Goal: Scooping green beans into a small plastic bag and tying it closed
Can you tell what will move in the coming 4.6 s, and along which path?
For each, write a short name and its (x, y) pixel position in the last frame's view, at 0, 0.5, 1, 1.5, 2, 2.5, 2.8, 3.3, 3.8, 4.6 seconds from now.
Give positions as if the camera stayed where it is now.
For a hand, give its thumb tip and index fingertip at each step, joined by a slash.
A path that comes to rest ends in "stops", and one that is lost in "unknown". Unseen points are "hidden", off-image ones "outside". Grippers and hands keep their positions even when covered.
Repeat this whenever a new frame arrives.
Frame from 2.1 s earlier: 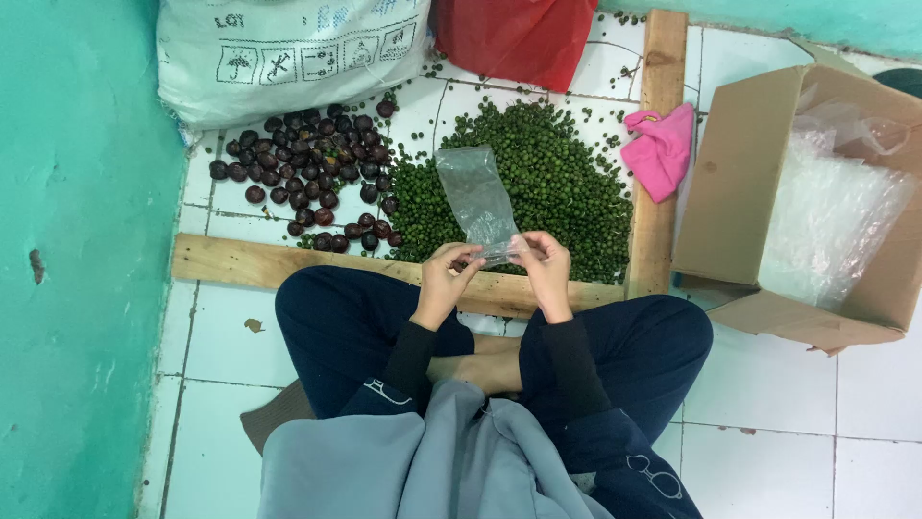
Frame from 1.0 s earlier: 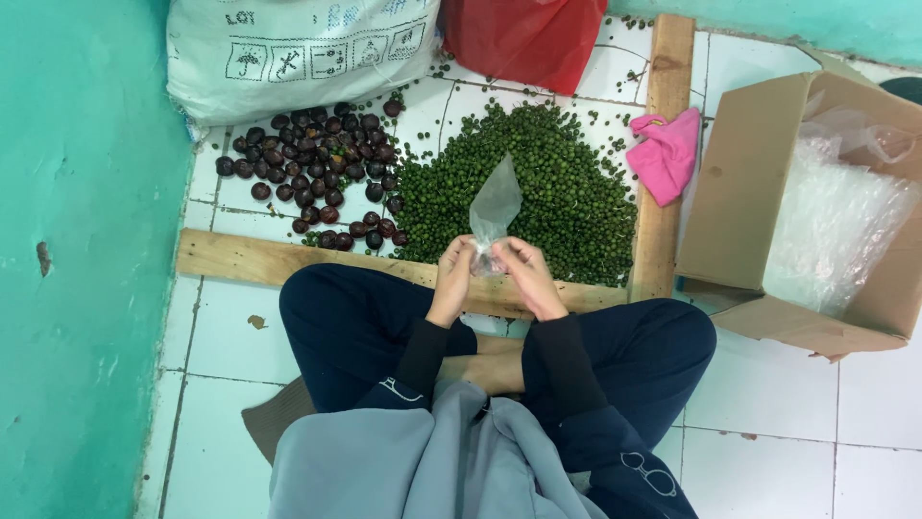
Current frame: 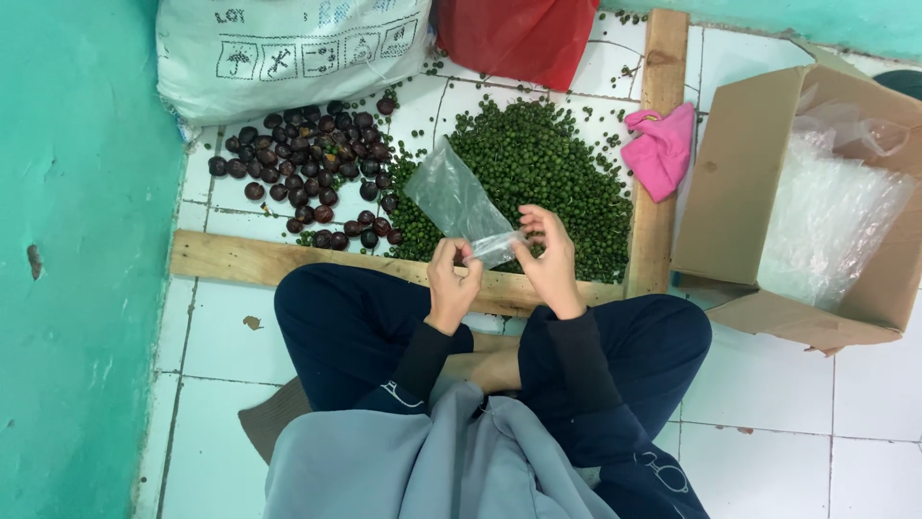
small clear plastic bag: (460, 205) (485, 180) (499, 233) (498, 227) (480, 196) (462, 200) (456, 210) (453, 239) (434, 234) (450, 255)
left hand: (467, 256)/(468, 257) (468, 242)/(461, 240) (486, 255)/(486, 252) (503, 261)/(490, 255) (466, 243)/(462, 251) (477, 241)/(476, 241) (497, 251)/(491, 241) (496, 277)/(495, 218) (458, 241)/(422, 210) (457, 260)/(444, 231)
right hand: (516, 242)/(523, 210) (519, 236)/(514, 235) (524, 242)/(529, 248) (511, 229)/(515, 248) (511, 240)/(527, 211) (491, 254)/(490, 234) (507, 243)/(505, 214) (488, 269)/(493, 245) (537, 255)/(559, 226) (569, 238)/(568, 231)

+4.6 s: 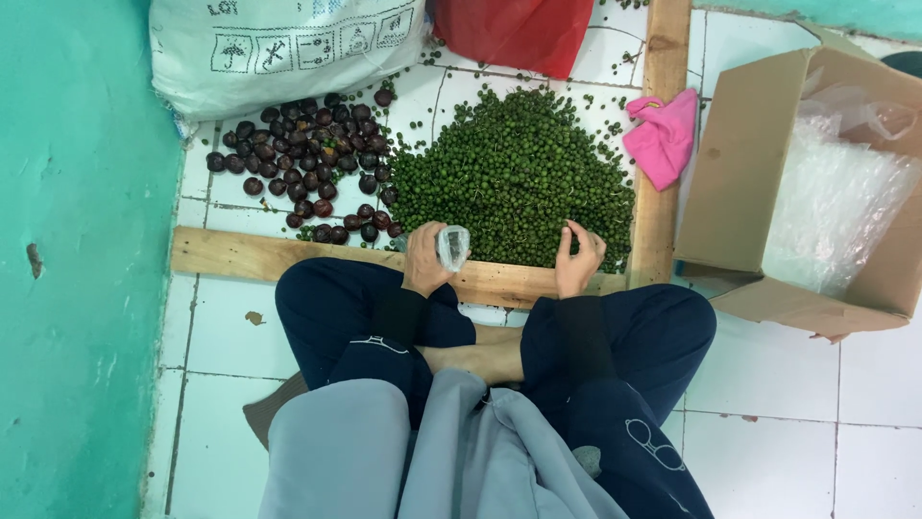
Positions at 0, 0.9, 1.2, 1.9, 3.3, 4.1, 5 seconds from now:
small clear plastic bag: (451, 248) (480, 238) (492, 232) (460, 230) (437, 230) (459, 250) (451, 246)
handful of green beans: hidden (534, 229) (502, 230) hidden hidden hidden hidden
handful of green beans: hidden hidden hidden hidden hidden (550, 235) (481, 241)
left hand: (458, 253)/(444, 224) (495, 247)/(477, 211) (513, 241)/(494, 201) (481, 232)/(449, 206) (463, 232)/(423, 209) (476, 255)/(460, 229) (464, 251)/(443, 227)
right hand: (570, 230)/(569, 223) (549, 227)/(548, 229) (511, 220)/(501, 218) (537, 243)/(543, 230) (513, 228)/(516, 210) (554, 229)/(550, 219) (471, 244)/(469, 220)

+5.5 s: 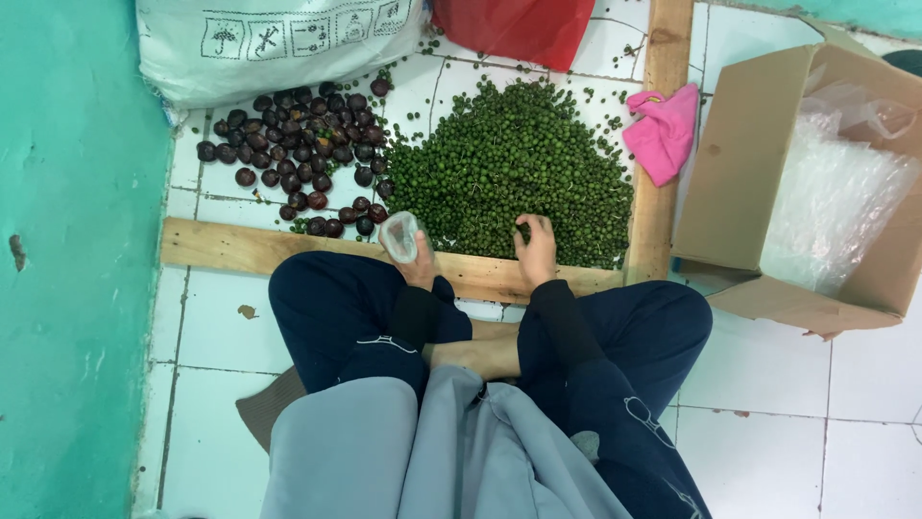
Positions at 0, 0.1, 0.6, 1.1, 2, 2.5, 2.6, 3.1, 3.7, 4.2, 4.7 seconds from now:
small clear plastic bag: (402, 238) (406, 236) (452, 233) (462, 231) (474, 231) (420, 225) (427, 226) (460, 231) (463, 233) (495, 236) (495, 234)
handful of green beans: (524, 231) (535, 231) (534, 205) (539, 208) hidden hidden hidden hidden hidden hidden hidden
handful of green beans: hidden hidden hidden hidden hidden hidden (528, 241) (553, 234) (544, 232) (517, 229) (536, 218)
left hand: (416, 218)/(405, 212) (428, 225)/(386, 219) (473, 236)/(448, 211) (483, 237)/(461, 209) (498, 240)/(471, 211) (448, 220)/(408, 205) (452, 223)/(415, 207) (486, 236)/(450, 210) (489, 237)/(454, 210) (517, 248)/(491, 215) (516, 243)/(489, 211)
right hand: (520, 232)/(520, 220) (525, 222)/(527, 219) (544, 199)/(537, 195) (542, 196)/(534, 192) (519, 213)/(506, 200) (522, 245)/(521, 230) (523, 241)/(521, 235) (559, 225)/(558, 223) (543, 230)/(546, 221) (525, 229)/(518, 213) (551, 206)/(537, 197)

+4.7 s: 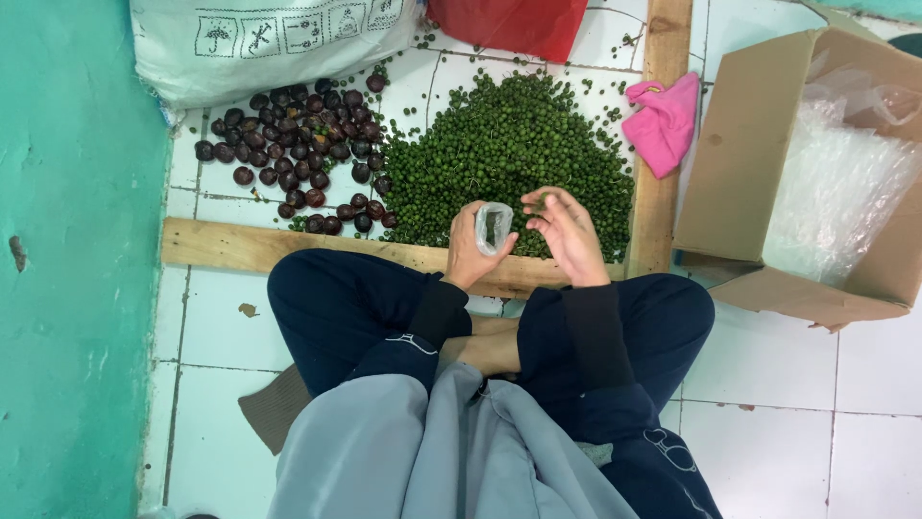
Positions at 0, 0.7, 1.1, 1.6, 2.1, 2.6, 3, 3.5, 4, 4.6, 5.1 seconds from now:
small clear plastic bag: (493, 228) (477, 225) (484, 232) (415, 224) (452, 226) (475, 233) (484, 238) (483, 232) (412, 220) (477, 232) (490, 234)
handful of green beans: (533, 211) (524, 218) (507, 232) hidden hidden hidden hidden hidden hidden hidden hidden
handful of green beans: hidden hidden hidden hidden (549, 233) (532, 233) (506, 238) hidden hidden hidden hidden
handful of green beans: hidden hidden hidden hidden hidden hidden hidden hidden hidden (552, 217) (506, 237)
left hand: (514, 237)/(486, 205) (490, 235)/(475, 201) (499, 244)/(485, 209) (438, 214)/(397, 205) (472, 227)/(438, 209) (494, 239)/(473, 212) (497, 248)/(488, 219) (491, 242)/(478, 210) (437, 212)/(397, 200) (493, 246)/(472, 212) (505, 252)/(492, 214)
right hand: (548, 198)/(533, 190) (527, 224)/(516, 207) (498, 238)/(493, 215) (521, 240)/(538, 218) (539, 227)/(537, 220) (540, 224)/(537, 217) (505, 242)/(496, 222) (483, 239)/(488, 216) (521, 256)/(534, 228) (545, 218)/(543, 203) (503, 245)/(499, 226)

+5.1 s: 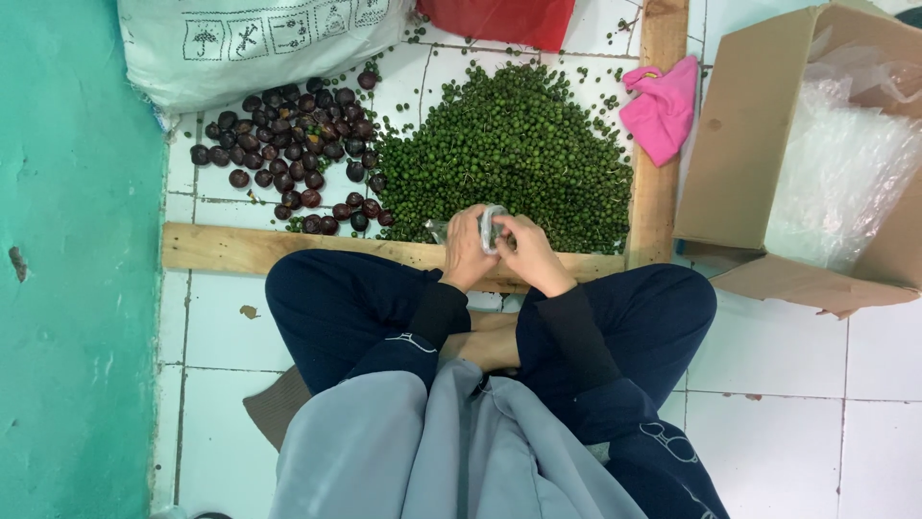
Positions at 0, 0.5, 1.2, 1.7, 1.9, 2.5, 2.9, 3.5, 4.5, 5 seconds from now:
small clear plastic bag: (486, 229) (437, 215) (457, 219) (474, 227) (476, 227) (425, 223) (429, 224) (478, 233) stops
handful of green beans: hidden hidden (528, 217) (505, 215) (486, 221) hidden hidden hidden hidden hidden
handful of green beans: hidden hidden hidden hidden hidden hidden (528, 235) (524, 221) (534, 204) (485, 234)
left hand: (501, 247)/(487, 209) (463, 219)/(425, 200) (473, 232)/(448, 201) (489, 243)/(470, 204) (492, 241)/(472, 205) (447, 217)/(409, 208) (452, 218)/(414, 210) (493, 251)/(477, 214) stops
right hand: (498, 240)/(493, 221) (523, 223)/(530, 209) (540, 206)/(526, 205) (508, 213)/(501, 203) (490, 228)/(486, 210) (512, 227)/(520, 211) (514, 235)/(523, 227) (530, 213)/(525, 208) (545, 195)/(532, 190) (494, 224)/(484, 218)

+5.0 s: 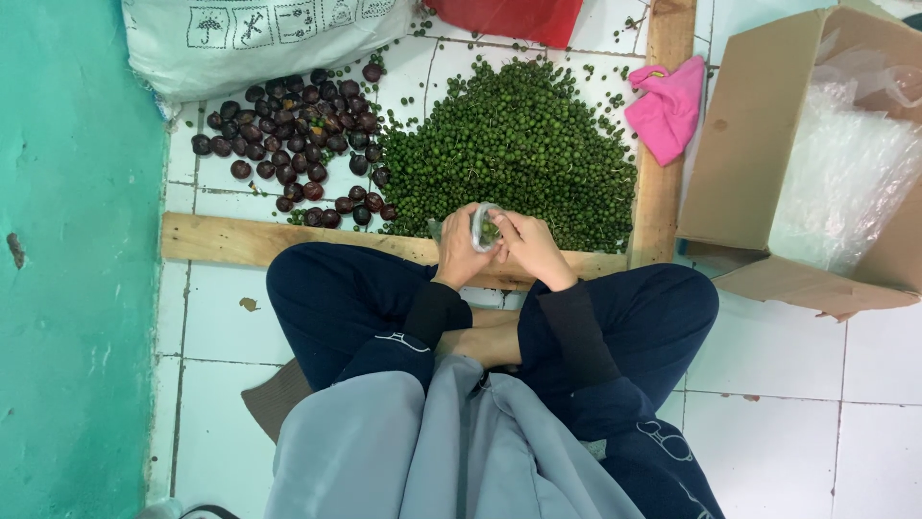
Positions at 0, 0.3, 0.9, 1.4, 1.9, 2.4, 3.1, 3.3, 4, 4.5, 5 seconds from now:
small clear plastic bag: (481, 228) (452, 218) (467, 223) (481, 225) (481, 224) (481, 227) (421, 209) (439, 209) (476, 226) (470, 220) (415, 222)
handful of green beans: hidden hidden (540, 220) (553, 207) (534, 206) (490, 224) hidden hidden hidden hidden hidden
left hand: (500, 245)/(479, 208) (475, 221)/(442, 201) (486, 230)/(458, 205) (496, 242)/(476, 206) (495, 242)/(476, 206) (499, 242)/(477, 208) (446, 203)/(406, 194) (458, 212)/(422, 194) (492, 240)/(479, 206) (487, 234)/(467, 202) (435, 212)/(398, 211)
right hand: (499, 220)/(489, 213) (525, 206)/(521, 195) (531, 215)/(532, 207) (560, 199)/(558, 186) (539, 205)/(532, 186) (497, 231)/(487, 202) (515, 223)/(516, 204) (514, 222)/(518, 215) (521, 223)/(511, 210) (507, 217)/(496, 198) (516, 231)/(522, 212)

